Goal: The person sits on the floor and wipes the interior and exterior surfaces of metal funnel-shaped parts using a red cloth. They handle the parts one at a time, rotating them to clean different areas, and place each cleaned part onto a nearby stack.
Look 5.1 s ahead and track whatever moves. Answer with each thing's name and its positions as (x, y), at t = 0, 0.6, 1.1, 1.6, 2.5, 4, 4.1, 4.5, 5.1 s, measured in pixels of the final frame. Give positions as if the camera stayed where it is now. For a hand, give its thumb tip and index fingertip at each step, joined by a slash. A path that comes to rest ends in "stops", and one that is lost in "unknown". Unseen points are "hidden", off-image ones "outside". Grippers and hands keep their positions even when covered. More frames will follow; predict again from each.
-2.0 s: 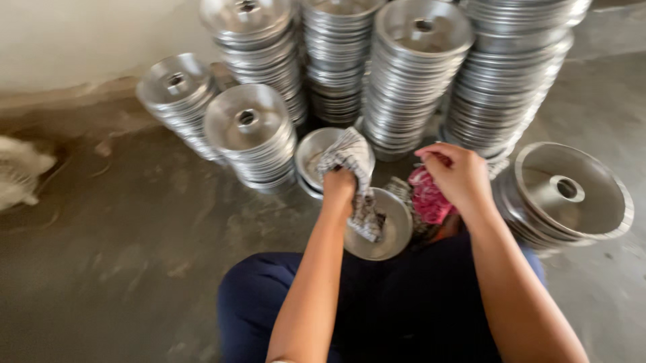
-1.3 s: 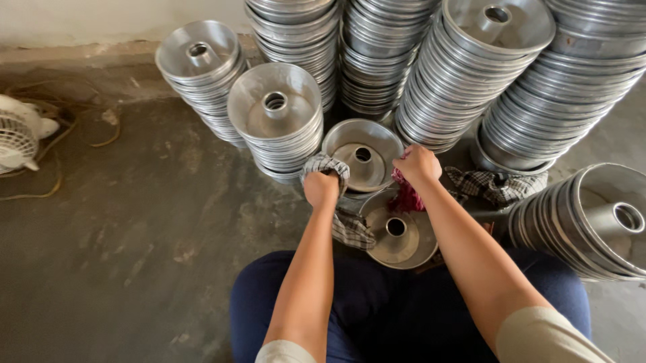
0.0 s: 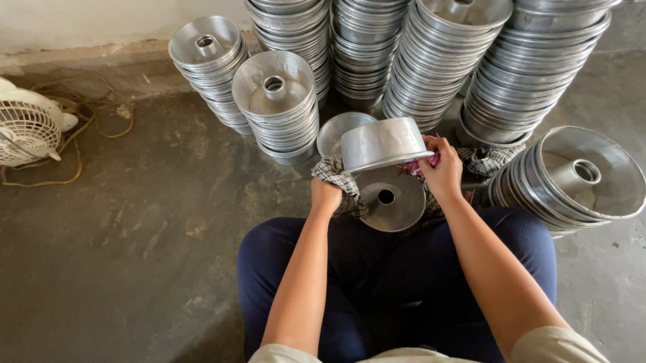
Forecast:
black-and-white checkered cloth: (336, 178) (301, 166) (271, 159) (286, 177) (350, 188) (314, 184) (329, 184) (323, 184) (336, 183)
red cloth: (421, 161) (421, 181) (410, 186) (403, 205) (400, 137) (364, 183) (387, 145) (364, 173) (389, 135)
aluminum tube cake pan: (384, 145) (412, 121) (389, 128) (353, 169) (376, 181) (355, 164) (367, 179) (350, 159) (365, 170)
left hand: (343, 172)/(341, 169) (280, 161)/(291, 152) (259, 160)/(265, 149) (290, 164)/(309, 159) (355, 179)/(359, 162) (332, 172)/(333, 161) (346, 177)/(346, 165) (343, 173)/(342, 160) (339, 177)/(345, 169)
right hand: (421, 157)/(430, 150) (434, 153)/(441, 147) (420, 157)/(423, 144) (398, 173)/(400, 158) (360, 159)/(348, 153) (350, 200)/(350, 189) (363, 163)/(362, 162) (352, 176)/(355, 165) (373, 144)/(360, 156)

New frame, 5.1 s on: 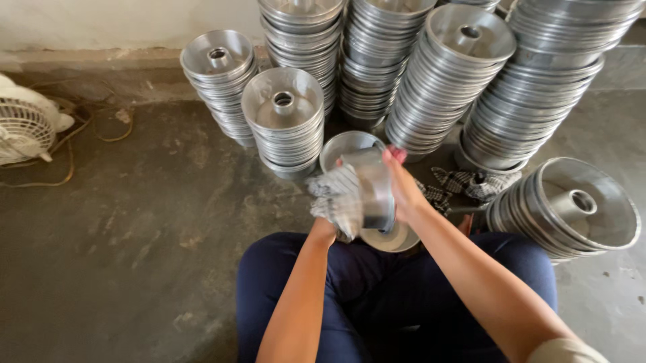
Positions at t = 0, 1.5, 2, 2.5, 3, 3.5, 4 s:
black-and-white checkered cloth: (338, 199) (317, 194) (320, 202) (320, 206) (323, 203) (320, 209) (306, 203)
red cloth: (395, 155) (361, 188) (360, 198) (362, 199) (367, 199) (363, 203) (405, 234)
aluminum tube cake pan: (369, 189) (359, 173) (364, 186) (364, 189) (364, 184) (369, 190) (375, 189)
left hand: (342, 193)/(348, 185) (331, 188)/(331, 176) (343, 193)/(342, 178) (343, 194)/(343, 178) (344, 194)/(343, 177) (346, 196)/(344, 180) (338, 189)/(337, 175)
right hand: (380, 164)/(365, 174) (346, 223)/(346, 208) (345, 225)/(348, 213) (343, 229)/(341, 211) (345, 224)/(346, 210) (350, 244)/(351, 218) (425, 161)/(407, 164)

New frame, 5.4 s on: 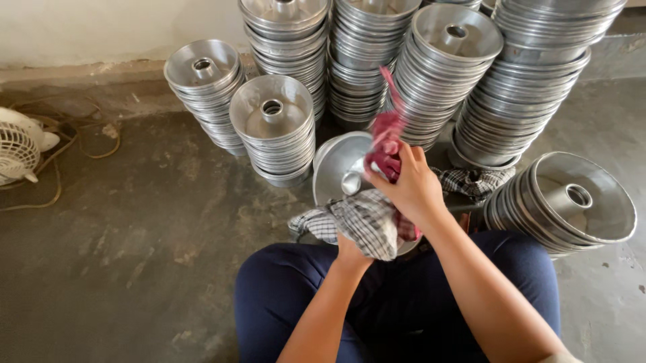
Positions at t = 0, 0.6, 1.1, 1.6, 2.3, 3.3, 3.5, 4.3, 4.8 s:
black-and-white checkered cloth: (358, 222) (355, 192) (480, 182) (492, 186) (356, 165) (322, 195) (326, 194) (327, 183) (345, 214)
red cloth: (387, 146) (491, 167) outside (623, 226) (459, 147) (392, 180) (398, 181) (404, 171) (418, 193)
aluminum tube cake pan: (351, 179) (428, 171) (578, 174) (567, 191) (591, 196) stops
aluminum tube cake pan: (329, 149) (329, 149) (329, 149) (329, 149) (329, 149) (349, 163) (350, 157) (360, 149) (390, 176)
left hand: (382, 218)/(376, 193) (366, 197)/(366, 189) (485, 185)/(482, 168) (505, 190)/(500, 176) (360, 167)/(360, 162) (319, 181)/(313, 186) (320, 181)/(313, 186) (330, 176)/(324, 176) (348, 205)/(341, 202)
right hand: (380, 173)/(400, 148) (485, 174)/(486, 160) outside (621, 213)/(645, 216) (469, 140)/(483, 117) (381, 168)/(391, 157) (383, 162)/(392, 151) (397, 152)/(403, 133) (430, 178)/(436, 173)

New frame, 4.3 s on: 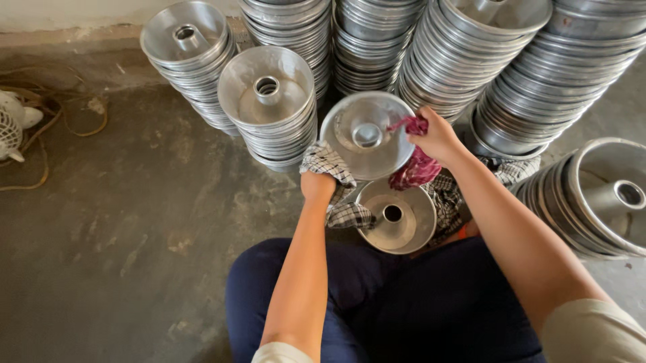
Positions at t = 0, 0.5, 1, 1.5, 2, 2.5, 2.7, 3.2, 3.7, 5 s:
black-and-white checkered cloth: (330, 171) (349, 208) (344, 202) (296, 190) (316, 226) hidden hidden hidden hidden hidden
red cloth: (416, 159) (432, 187) (438, 189) (433, 213) (439, 198) (386, 171) (400, 191) (386, 217) (374, 213) (375, 230)
aluminum tube cake pan: (367, 135) (401, 167) (405, 158) (396, 152) (385, 185) (366, 210) (382, 204) (369, 190) (348, 181) (361, 194)
left hand: (333, 164)/(326, 164) (353, 199)/(345, 195) (339, 191)/(334, 187) (294, 184)/(298, 166) (343, 189)/(335, 166) unknown
right hand: (409, 138)/(417, 116) (446, 170)/(454, 165) (451, 169)/(458, 163) (439, 177)/(434, 176) (426, 189)/(445, 172) (370, 213)/(353, 194) (359, 205)/(354, 188) (387, 187)/(381, 198) (351, 214)/(360, 205) (347, 228)/(347, 215)

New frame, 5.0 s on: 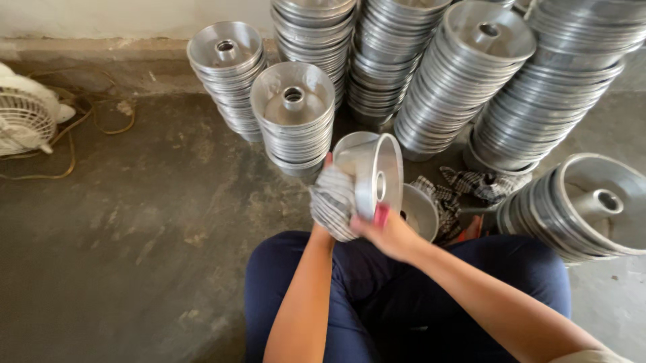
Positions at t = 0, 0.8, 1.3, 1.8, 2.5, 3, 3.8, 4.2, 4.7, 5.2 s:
black-and-white checkered cloth: hidden (354, 208) (350, 202) (350, 204) (322, 194) (316, 184) (359, 208) (324, 200) (356, 204) (366, 207)
red cloth: (381, 215) (402, 155) (403, 164) (401, 159) (373, 229) (436, 214) (407, 151) (408, 175) (400, 191) (422, 187)
aluminum tube cake pan: (370, 182) (376, 174) (373, 167) (374, 175) (374, 181) (384, 179) (397, 191) (358, 169) (370, 175) (371, 181)
right hand: (357, 212)/(356, 203) (373, 168)/(370, 172) (366, 179)/(362, 178) (371, 172)/(370, 176) (357, 235)/(351, 210) (442, 152)/(427, 157) (412, 139)/(400, 139) (398, 192)/(405, 169) (398, 172)/(404, 178) (407, 172)/(424, 156)

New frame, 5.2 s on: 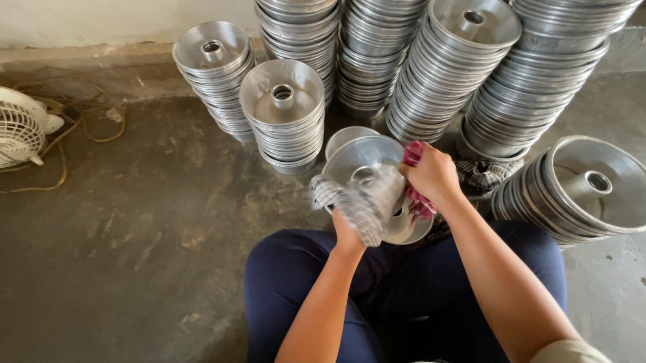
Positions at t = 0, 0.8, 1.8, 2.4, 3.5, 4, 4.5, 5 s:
black-and-white checkered cloth: (361, 204) (374, 181) (509, 172) (380, 155) (328, 179) (345, 200) (313, 183) (273, 195)
red cloth: (416, 182) (520, 206) outside (516, 141) (405, 147) (432, 177) (435, 181) (431, 190)
aluminum tube cake pan: (365, 177) (455, 164) (594, 174) (595, 180) stops
aluminum tube cake pan: (350, 141) (350, 141) (350, 141) (350, 141) (371, 131) (402, 166) (424, 165) (422, 152)
left hand: (372, 196)/(370, 179) (385, 185)/(382, 171) (521, 180)/(517, 170) (384, 146)/(382, 132) (333, 161)/(322, 166) (342, 198)/(336, 193) (317, 160)/(317, 167) (288, 177)/(294, 171)
right hand: (400, 167)/(416, 151) (518, 173)/(515, 171) outside (507, 129)/(533, 117) (395, 149)/(406, 128) (423, 170)/(432, 160) (431, 172)/(441, 164) (431, 172)/(434, 165)

